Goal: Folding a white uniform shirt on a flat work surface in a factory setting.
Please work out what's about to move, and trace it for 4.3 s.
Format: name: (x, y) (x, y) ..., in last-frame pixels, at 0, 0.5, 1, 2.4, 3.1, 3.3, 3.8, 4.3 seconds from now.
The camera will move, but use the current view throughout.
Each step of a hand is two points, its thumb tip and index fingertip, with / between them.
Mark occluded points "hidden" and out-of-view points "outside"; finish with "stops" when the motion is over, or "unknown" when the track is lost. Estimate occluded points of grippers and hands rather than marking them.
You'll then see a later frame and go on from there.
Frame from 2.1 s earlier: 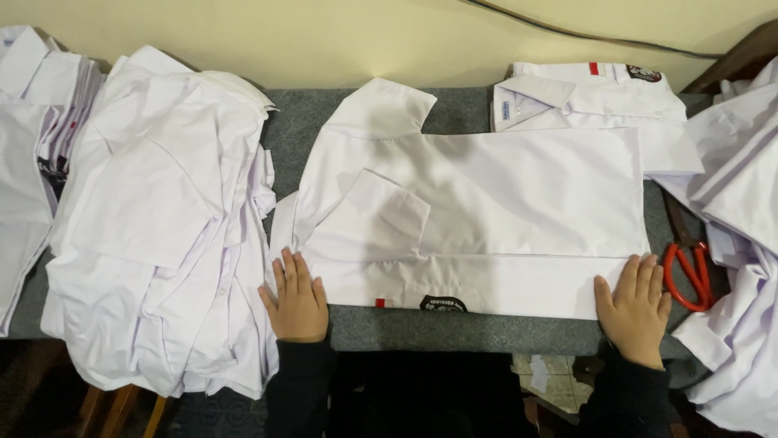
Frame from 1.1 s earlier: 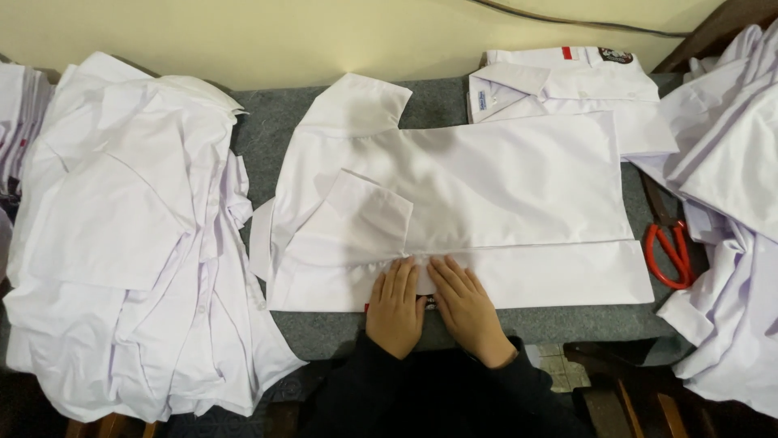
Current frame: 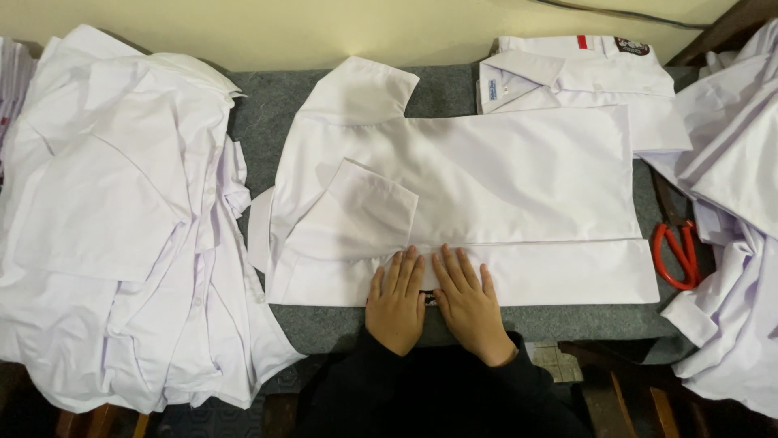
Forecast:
left hand: (424, 290)/(423, 257) (388, 284)/(375, 260) (332, 278)/(299, 258) (433, 284)/(436, 256) (436, 286)/(433, 252) (435, 287)/(432, 252) (434, 287)/(431, 252) (415, 286)/(420, 251)
right hand: (435, 290)/(432, 256) (436, 292)/(433, 257) (438, 292)/(434, 257) (438, 292)/(434, 258) (482, 288)/(492, 248) (526, 281)/(540, 242) (587, 267)/(613, 237) (596, 260)/(612, 236)

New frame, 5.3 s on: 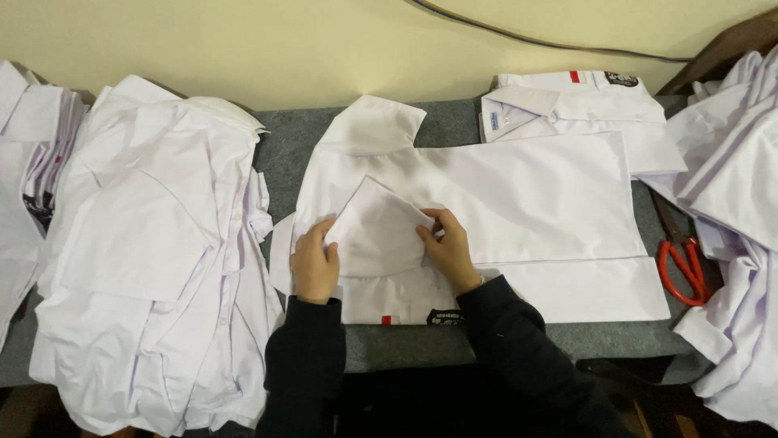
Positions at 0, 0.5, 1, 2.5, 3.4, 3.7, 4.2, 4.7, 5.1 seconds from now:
left hand: (334, 244)/(332, 222) (376, 242)/(375, 220) (370, 214)/(365, 195) (363, 190)/(358, 186) (325, 282)/(314, 267) (327, 295)/(315, 278) (328, 301)/(317, 286) (322, 247)/(315, 240) (331, 235)/(317, 225)
right hand: (419, 228)/(424, 211) (421, 231)/(428, 210) (420, 230)/(430, 208) (421, 230)/(431, 222) (414, 297)/(408, 296) (413, 302)/(410, 302) (417, 305)/(412, 306) (435, 274)/(433, 271) (414, 262)/(420, 257)

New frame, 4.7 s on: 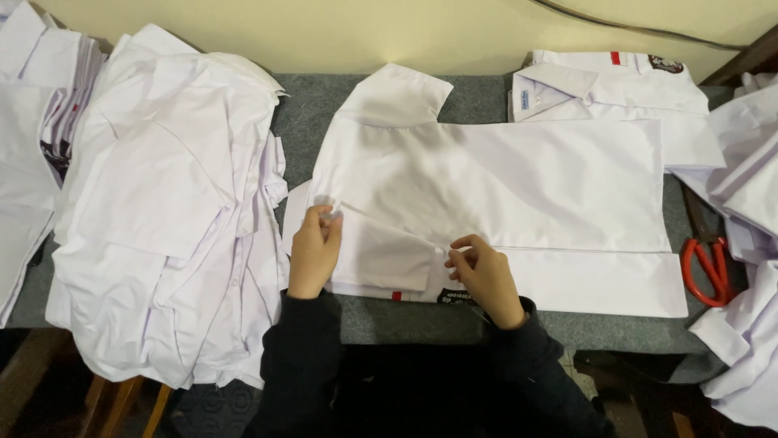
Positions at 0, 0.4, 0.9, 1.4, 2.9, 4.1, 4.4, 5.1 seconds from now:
left hand: (338, 218)/(331, 210) (347, 207)/(333, 195) (346, 210)/(342, 204) (347, 211)/(339, 204) (384, 249)/(382, 223) (380, 239)/(349, 203) (347, 235)/(339, 203) (351, 270)/(348, 243)
right hand: (451, 254)/(449, 251) (430, 240)/(436, 236) (428, 246)/(439, 242) (426, 239)/(432, 242) (377, 265)/(388, 231) (385, 273)/(401, 234) stops

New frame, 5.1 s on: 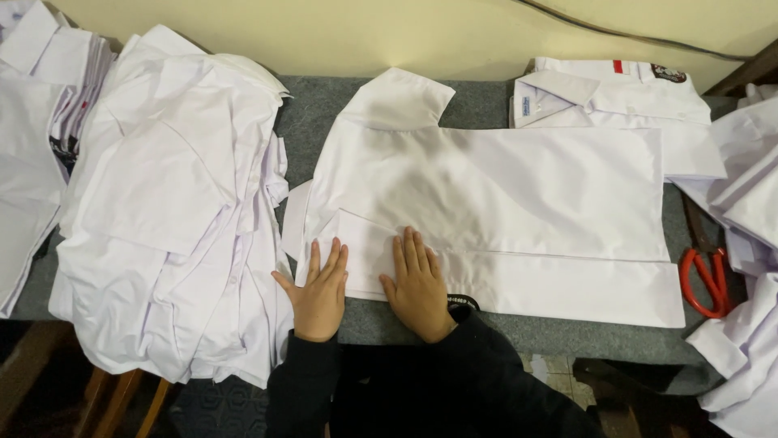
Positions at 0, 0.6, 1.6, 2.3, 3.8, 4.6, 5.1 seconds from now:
left hand: (346, 272)/(344, 245) (356, 255)/(350, 233) (383, 234)/(350, 203) (322, 183)/(306, 177) (323, 127)/(315, 139) (405, 256)/(396, 235) (374, 270)/(359, 233)

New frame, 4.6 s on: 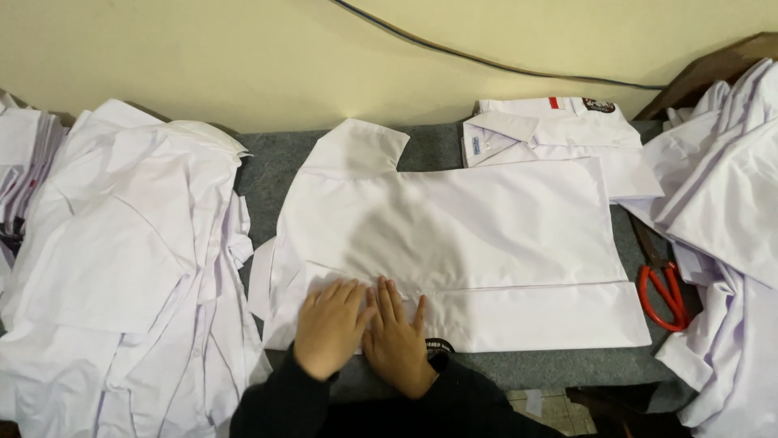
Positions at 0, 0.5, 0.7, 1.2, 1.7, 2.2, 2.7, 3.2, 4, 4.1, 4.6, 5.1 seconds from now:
white short-sleeved uniform shirt: (446, 253) (445, 258) (447, 259) (446, 258) (447, 259) (446, 261) (446, 261) (445, 261) (444, 264) (444, 270) (440, 284) (441, 281)
left hand: (375, 307)/(365, 285) (347, 324)/(327, 287) (346, 322)/(323, 285) (346, 323)/(324, 287) (346, 326)/(323, 288) (323, 327)/(316, 289) (255, 365)/(247, 359) (264, 353)/(240, 351) (270, 346)/(241, 343) (265, 352)/(237, 349) (262, 375)/(229, 364) (261, 254)/(254, 241)
right hand: (366, 325)/(368, 287) (362, 329)/(370, 291) (363, 330)/(372, 291) (411, 307)/(408, 288) (406, 300)/(414, 297) (439, 292)/(434, 285) (644, 357)/(656, 351) (637, 342)/(680, 342) (642, 344)/(681, 338) (647, 350)/(684, 344) (652, 368)/(679, 358) (635, 231)/(640, 219)

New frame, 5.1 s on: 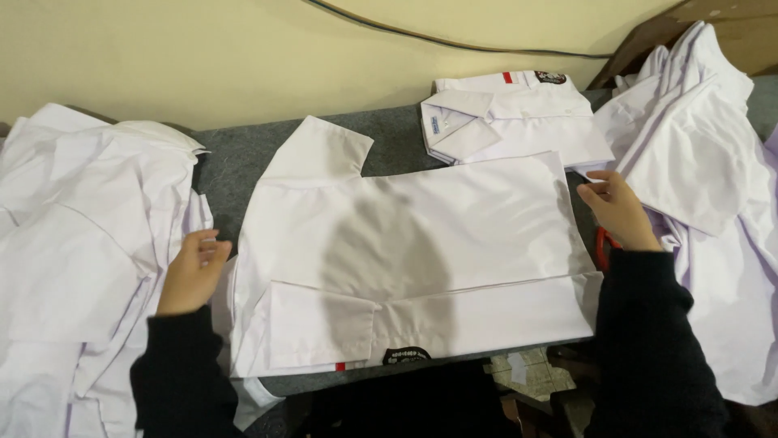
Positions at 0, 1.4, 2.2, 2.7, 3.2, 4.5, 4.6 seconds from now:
left hand: (224, 246)/(216, 234) (260, 188)/(259, 197) (260, 186)/(258, 190) (250, 193)/(248, 195) (259, 243)/(254, 218) (246, 235)/(242, 241) (248, 230)/(244, 226)
right hand: (583, 188)/(588, 178) (553, 164)/(567, 164) (558, 167)/(563, 168) (569, 172)/(572, 168) (565, 176)/(570, 172) stops

